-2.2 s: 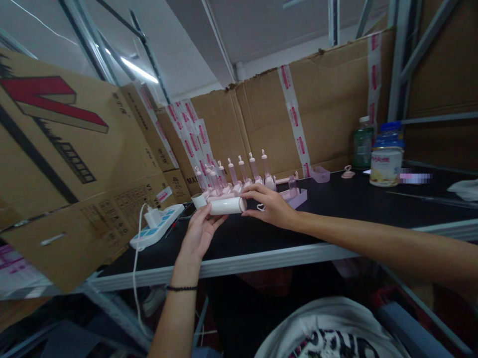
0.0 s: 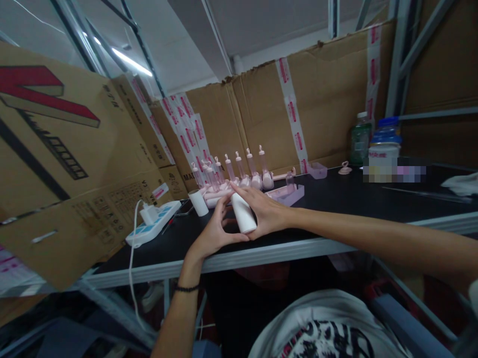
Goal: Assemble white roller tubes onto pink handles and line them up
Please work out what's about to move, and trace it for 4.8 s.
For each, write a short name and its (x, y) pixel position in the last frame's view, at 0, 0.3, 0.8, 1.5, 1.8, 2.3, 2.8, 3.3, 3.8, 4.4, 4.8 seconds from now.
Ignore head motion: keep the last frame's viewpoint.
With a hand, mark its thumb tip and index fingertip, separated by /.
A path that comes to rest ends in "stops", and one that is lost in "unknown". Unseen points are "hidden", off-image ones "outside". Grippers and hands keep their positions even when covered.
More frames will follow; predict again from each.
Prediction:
white roller tube: (243, 214) (243, 214) (240, 214) (217, 202) (215, 203) (216, 204) (214, 203) (219, 200) (228, 202) (232, 204) (229, 204)
pink roller frame: hidden hidden hidden (277, 193) (277, 193) (272, 185) (232, 166) (239, 197) (237, 195) (241, 198) (238, 199)
left hand: (244, 239)/(234, 196) (249, 239)/(237, 197) (247, 233)/(232, 197) (225, 214)/(207, 193) (223, 215)/(204, 193) (223, 216)/(205, 193) (221, 216)/(203, 192) (229, 214)/(209, 189) (238, 219)/(217, 189) (243, 222)/(222, 188) (234, 209)/(220, 188)
right hand: (245, 240)/(231, 184) (246, 241)/(231, 184) (247, 246)/(233, 182) (268, 185)/(265, 183) (278, 196)/(274, 192) (272, 188)/(269, 184) (226, 167)/(229, 161) (228, 181)/(231, 191) (231, 182)/(235, 191) (235, 185)/(235, 191) (232, 188)/(234, 192)

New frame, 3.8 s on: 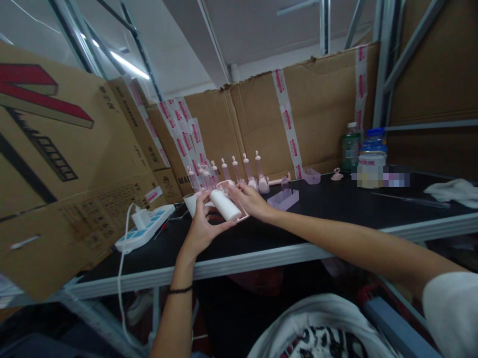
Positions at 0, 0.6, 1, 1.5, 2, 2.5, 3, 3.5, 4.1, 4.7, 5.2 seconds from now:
white roller tube: (225, 206) (229, 207) (226, 208) (224, 206) (227, 211) (228, 212) (231, 213) (232, 214) (232, 209) stops
pink roller frame: (234, 199) (238, 201) (235, 203) (235, 201) (239, 209) (241, 211) (242, 212) (242, 213) (241, 208) stops
left hand: (235, 223)/(214, 193) (240, 226)/(219, 192) (231, 213)/(217, 192) (229, 209)/(212, 191) (233, 205)/(220, 190) (236, 206)/(224, 192) (237, 208)/(227, 193) (240, 212)/(231, 194) (241, 211)/(223, 189) (233, 206)/(223, 200) (237, 207)/(222, 201)
right hand: (228, 186)/(232, 195) (232, 189)/(232, 195) (229, 192)/(231, 196) (231, 191)/(232, 188) (233, 192)/(231, 189) (231, 190)/(231, 192) (233, 190)/(234, 194) (235, 191)/(236, 195) (240, 188)/(237, 189) (238, 182)/(220, 195) (239, 181)/(222, 195)

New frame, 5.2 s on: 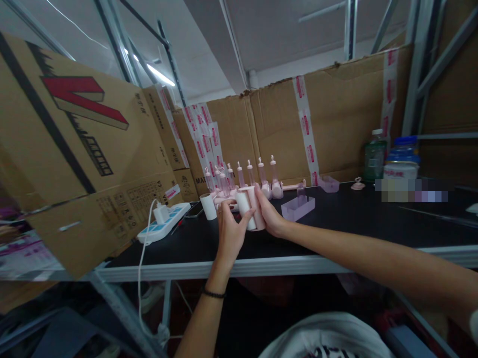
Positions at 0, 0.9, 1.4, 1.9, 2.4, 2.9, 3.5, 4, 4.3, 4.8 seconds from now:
white roller tube: (245, 210) (248, 210) (248, 210) (249, 210) (254, 208) (255, 210) (253, 211) (245, 213) (231, 210) (222, 211)
pink roller frame: (255, 208) (258, 209) (259, 209) (259, 209) (264, 207) (265, 208) (262, 208) (252, 206) (238, 203) (229, 203)
left hand: (252, 209)/(237, 202) (255, 212)/(241, 206) (256, 212)/(241, 205) (253, 210)/(243, 204) (249, 209)/(249, 205) (253, 210)/(252, 205) (256, 211)/(250, 203) (253, 212)/(245, 198) (231, 204)/(232, 195) (223, 203)/(224, 198)
right hand: (256, 184)/(238, 196) (260, 184)/(238, 203) (258, 184)/(237, 204) (260, 182)/(237, 201) (260, 181)/(243, 196) (261, 183)/(247, 198) (258, 184)/(245, 197) (249, 189)/(235, 194) (249, 183)/(245, 181) (296, 188)/(293, 186)

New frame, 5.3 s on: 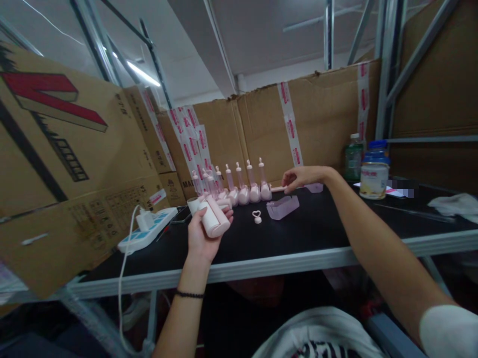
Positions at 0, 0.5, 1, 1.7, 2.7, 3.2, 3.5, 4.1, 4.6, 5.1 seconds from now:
white roller tube: (209, 219) (211, 218) (213, 219) (217, 220) (222, 220) (222, 221) (218, 221) (217, 221) (216, 221) (208, 220)
pink roller frame: (217, 213) (219, 213) (223, 215) (229, 216) (233, 217) (233, 217) (229, 219) (229, 219) (228, 219) (218, 216)
translucent pink handle: (287, 188) (276, 202) (271, 192) (241, 205) (240, 202) (240, 205) (235, 211) (237, 213) (237, 213) (229, 206)
left hand: (210, 210)/(217, 202) (213, 210)/(218, 202) (221, 210)/(222, 205) (228, 211)/(227, 206) (235, 210)/(227, 202) (236, 209)/(229, 202) (232, 208)/(227, 206) (231, 208)/(228, 211) (230, 207)/(226, 209) (216, 205)/(216, 205)
right hand: (286, 193)/(284, 190) (282, 211)/(276, 205) (273, 204)/(272, 199) (246, 211)/(240, 205) (241, 217)/(245, 210) (241, 219)/(246, 210) (235, 212)/(243, 212) (236, 203)/(249, 218) (236, 202)/(248, 215) (235, 202)/(235, 201)

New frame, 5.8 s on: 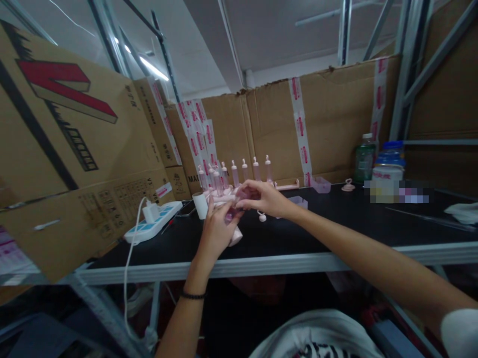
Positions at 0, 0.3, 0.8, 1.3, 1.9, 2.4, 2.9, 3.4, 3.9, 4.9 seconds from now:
white roller tube: (229, 237) (220, 230) (188, 216) (185, 220) (186, 226) (187, 229) (189, 231) (186, 230) (186, 226) (281, 189)
pink roller frame: (235, 232) (225, 226) (192, 208) (194, 210) (195, 213) (195, 216) (198, 219) (195, 216) (192, 214) (280, 181)
translucent pink handle: (232, 214) (207, 203) (213, 198) (226, 203) (229, 208) (230, 210) (230, 213) (229, 210) (229, 202) (280, 162)
pink heart-loop cap: (262, 216) (262, 216) (242, 192) (239, 198) (240, 205) (241, 207) (240, 210) (238, 207) (238, 193) (280, 142)
left hand: (243, 212)/(240, 202) (219, 200)/(217, 201) (219, 204)/(217, 193) (233, 210)/(230, 204) (234, 214)/(232, 210) (234, 216)/(232, 216) (236, 218)/(234, 218) (234, 215)/(232, 213) (234, 207)/(231, 198) (223, 204)/(223, 196)
right hand: (238, 203)/(237, 195) (252, 203)/(254, 199) (243, 190)/(247, 194) (237, 199)/(246, 204) (239, 203)/(251, 215) (239, 208)/(252, 216) (240, 209)/(253, 217) (236, 202)/(249, 215) (237, 190)/(244, 194) (275, 134)/(278, 140)

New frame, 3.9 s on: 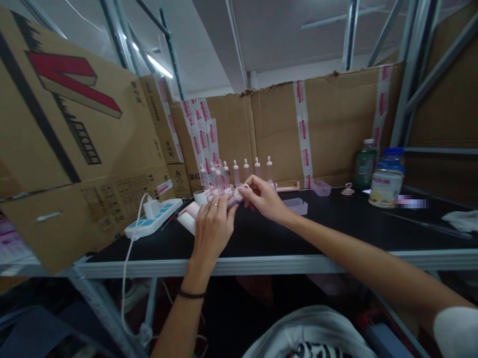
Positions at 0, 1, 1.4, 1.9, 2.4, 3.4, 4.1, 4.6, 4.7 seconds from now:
white roller tube: (187, 223) (283, 190) (287, 197) (291, 196) (290, 198) (290, 200) (291, 201) (290, 207) (290, 208)
pink roller frame: (194, 211) (282, 182) (287, 189) (289, 188) (289, 190) (288, 192) (289, 193) (288, 199) (289, 200)
translucent pink handle: (231, 201) (283, 163) (286, 171) (288, 172) (288, 173) (288, 175) (287, 176) (286, 183) (287, 184)
pink heart-loop cap: (241, 192) (283, 144) (287, 152) (288, 154) (287, 156) (287, 158) (286, 160) (284, 167) (286, 168)
left hand: (236, 206)/(232, 197) (225, 202)/(225, 195) (227, 203)/(228, 199) (228, 203)/(228, 199) (228, 203)/(228, 199) (228, 204)/(228, 199) (228, 204)/(229, 199) (230, 205)/(230, 201) (232, 207)/(232, 204)
right hand: (240, 189)/(246, 194) (279, 135)/(282, 141) (283, 145)/(285, 150) (285, 147)/(287, 153) (285, 149)/(286, 154) (284, 151)/(286, 156) (284, 153)/(286, 159) (280, 161)/(285, 165) (281, 163)/(286, 166)

